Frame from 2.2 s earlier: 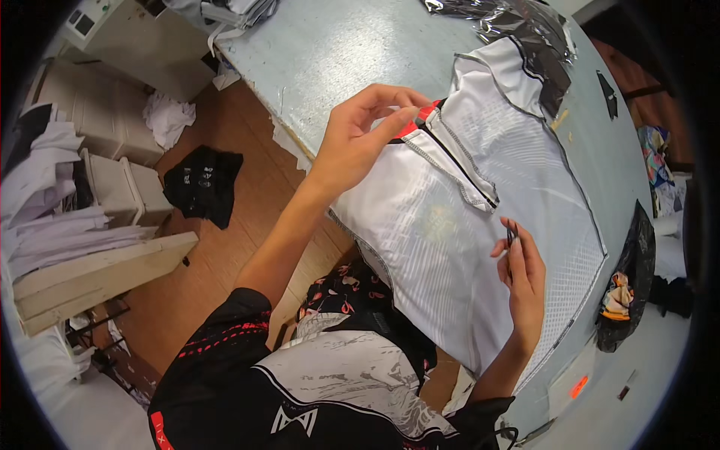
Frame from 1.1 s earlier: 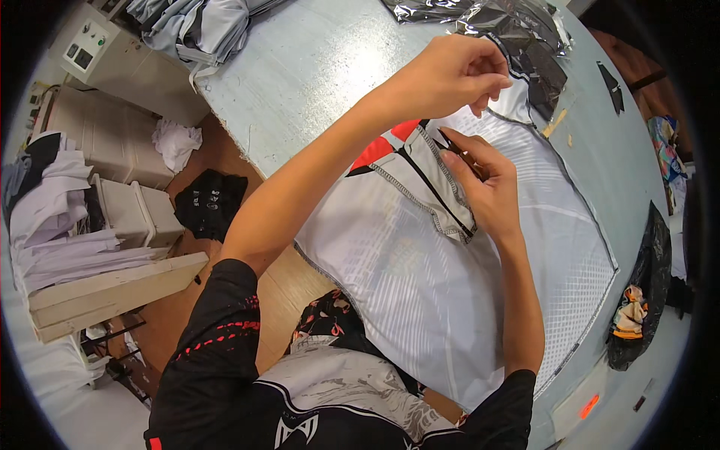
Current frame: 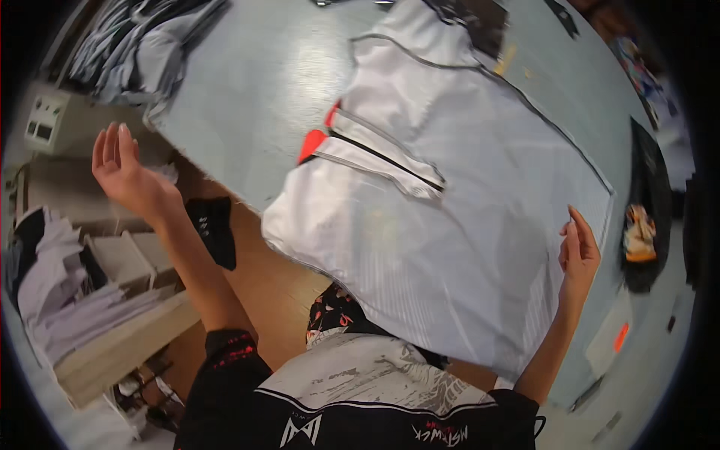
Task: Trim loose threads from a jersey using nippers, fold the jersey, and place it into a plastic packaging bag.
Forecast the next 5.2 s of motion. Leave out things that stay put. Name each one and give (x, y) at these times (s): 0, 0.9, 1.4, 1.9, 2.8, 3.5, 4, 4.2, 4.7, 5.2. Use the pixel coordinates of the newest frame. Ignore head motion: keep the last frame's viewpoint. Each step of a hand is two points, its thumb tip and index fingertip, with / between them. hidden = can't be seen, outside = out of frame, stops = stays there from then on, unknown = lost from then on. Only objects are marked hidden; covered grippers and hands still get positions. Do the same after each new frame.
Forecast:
white inside-out jersey with red collar: (456, 202) (458, 210) (450, 206) (450, 212) (450, 215) (450, 217) (448, 222) stops
yellow and black thread nippers: (571, 231) (527, 246) (471, 197) (458, 195) (448, 184) (460, 196) (451, 198) (454, 196) (463, 209) (454, 209)
left hand: (126, 127)/(110, 127) (420, 199)/(419, 190) (412, 204)/(415, 195) (421, 195)/(425, 177) (416, 216)/(413, 186) (411, 214)/(416, 201) stops
right hand: (565, 225)/(568, 205) (515, 239)/(512, 223) (446, 202)/(440, 189) (439, 198)/(427, 192) (427, 189)/(424, 182) (450, 202)/(443, 174) (437, 203)/(435, 180) (442, 198)/(438, 178) (454, 218)/(454, 189) (449, 216)/(449, 191)

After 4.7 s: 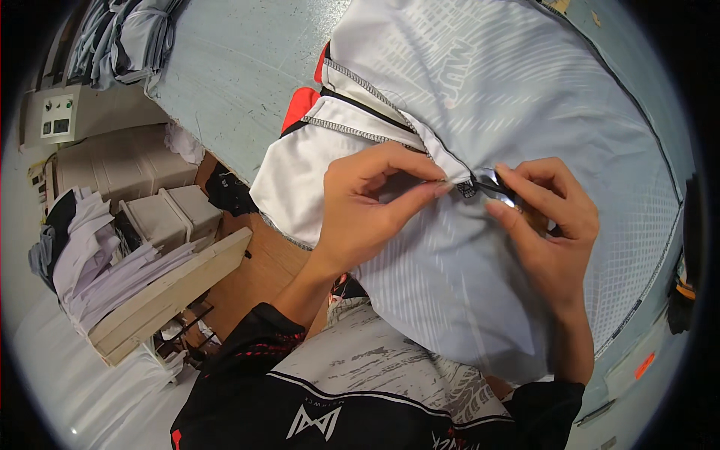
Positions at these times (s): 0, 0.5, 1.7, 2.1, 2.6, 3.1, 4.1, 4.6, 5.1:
yellow and black thread nippers: (509, 197) (496, 196) (509, 191) (503, 142) (445, 121) (461, 101) (442, 85) (444, 75) (453, 86)
left hand: (435, 191)/(436, 175) (436, 197)/(439, 178) (432, 198)/(435, 185) (435, 198)/(438, 181) (439, 200)/(439, 174) (438, 198)/(438, 181) (437, 196)/(439, 182) (423, 152)/(406, 144) (370, 110)/(373, 124)
right hand: (496, 206)/(499, 166) (488, 203)/(491, 169) (495, 197)/(492, 165) (481, 148)/(480, 111) (433, 132)/(417, 99) (438, 110)/(438, 85) (411, 111)/(422, 112) (403, 101)/(414, 115) (414, 109)/(431, 135)

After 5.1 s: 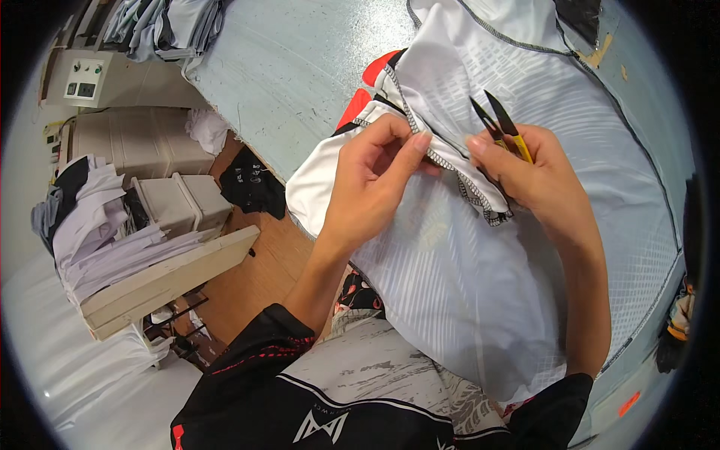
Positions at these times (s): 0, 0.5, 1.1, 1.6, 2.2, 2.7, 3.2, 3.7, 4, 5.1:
yellow and black thread nippers: (503, 129) (531, 133) (520, 75) (546, 65) (472, 147) (464, 154) (503, 149) (489, 124) (483, 133) (484, 154)
left hand: (426, 137)/(425, 150) (434, 161)/(422, 163) (427, 157)/(439, 139) (423, 163)/(439, 125) (427, 163)/(430, 106) (425, 163)/(430, 107) (423, 159)/(421, 101) (358, 125)/(297, 83) (403, 138)/(374, 110) (415, 154)/(410, 152)
right hand: (467, 144)/(476, 169) (495, 137)/(515, 173) (469, 89)/(494, 122) (498, 62)/(493, 99) (465, 161)/(462, 129) (457, 160)/(446, 130) (492, 151)/(481, 123) (456, 142)/(461, 131) (455, 142)/(458, 127) (465, 166)/(455, 125)

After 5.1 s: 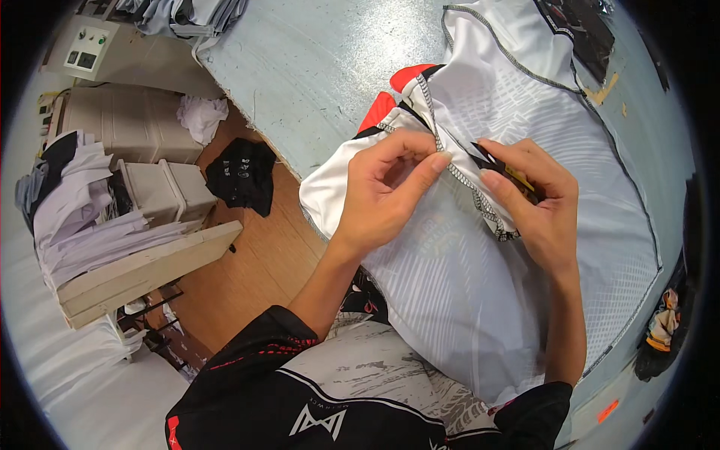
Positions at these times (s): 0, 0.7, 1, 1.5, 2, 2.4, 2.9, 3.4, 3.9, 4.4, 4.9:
white inside-out jersey with red collar: (512, 242) (517, 246) (525, 229) (525, 229) (525, 229) (525, 229) (525, 229) (525, 229) (525, 229) (521, 225) (521, 235)
yellow and black thread nippers: (504, 171) (534, 158) (586, 155) (616, 277) (614, 278) (613, 283) (613, 281) (615, 285) (623, 309) (593, 228) (535, 236)
left hand: (444, 163)/(439, 161) (446, 165)/(439, 165) (386, 119)/(393, 112) (340, 71)/(330, 49) (405, 103)/(404, 73) (484, 216)/(518, 171) (488, 206)/(486, 163) (508, 204)/(530, 183) (523, 165)/(520, 155) (513, 178)/(514, 172) (518, 179)/(528, 162)
right hand: (487, 179)/(482, 142) (502, 152)/(500, 137) (574, 143)/(572, 143) (612, 292)/(626, 270) (611, 287)/(626, 266) (612, 290)/(626, 272) (612, 287)/(626, 270) (613, 292)/(626, 273) (623, 300)/(631, 280) (599, 229)/(589, 207) (527, 220)/(543, 188)

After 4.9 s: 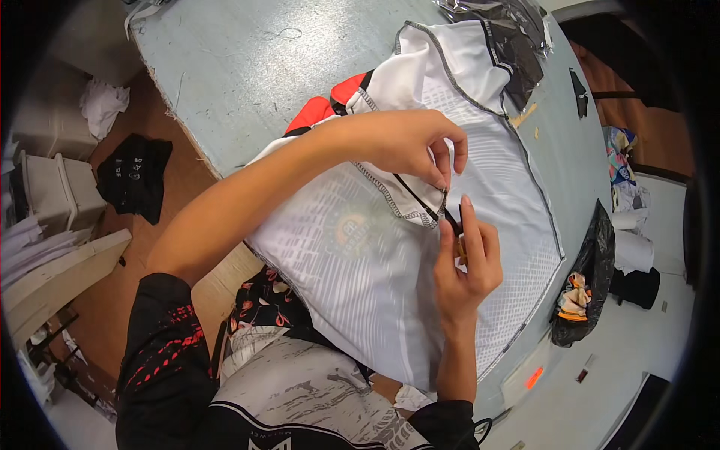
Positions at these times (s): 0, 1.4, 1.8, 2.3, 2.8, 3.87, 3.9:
yellow and black thread nippers: (457, 236) (472, 207) (484, 209) (489, 204) (466, 216) (462, 213) (460, 214)
left hand: (441, 188)/(450, 173) (433, 188)/(447, 170) (432, 184)/(447, 172) (423, 189)/(450, 199) (431, 184)/(458, 184) (431, 181)/(464, 176) (431, 180)/(464, 174)
right hand: (447, 223)/(466, 195) (446, 194)/(446, 190) (462, 193)/(458, 194) (469, 191)/(464, 191) (461, 211)/(454, 193) (450, 213)/(452, 191) (449, 212)/(452, 191)

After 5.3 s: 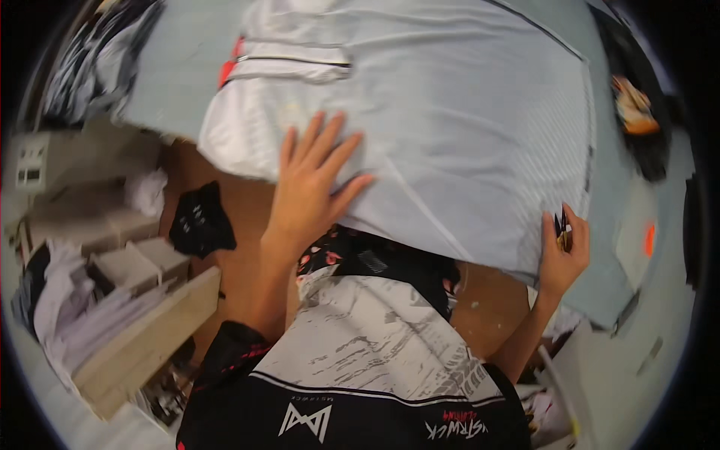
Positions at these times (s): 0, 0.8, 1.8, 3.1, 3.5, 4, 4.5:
white inside-out jersey with red collar: (399, 101) (447, 112) (420, 123) (420, 121) (414, 138) (415, 129) (412, 125)
yellow and black thread nippers: (562, 232) (566, 291) (609, 202) hidden (430, 13) (456, 22) (458, 18)
left hand: (362, 179)/(354, 139) (397, 255)/(412, 215) (300, 25)/(277, 9) outside outside (410, 9)/(400, 10) outside/(397, 5)
right hand: (547, 213)/(562, 204) (559, 277)/(563, 277) (601, 193)/(602, 195) (614, 112)/(614, 116) (407, 12)/(416, 5) (424, 17)/(422, 16) (417, 19)/(421, 11)

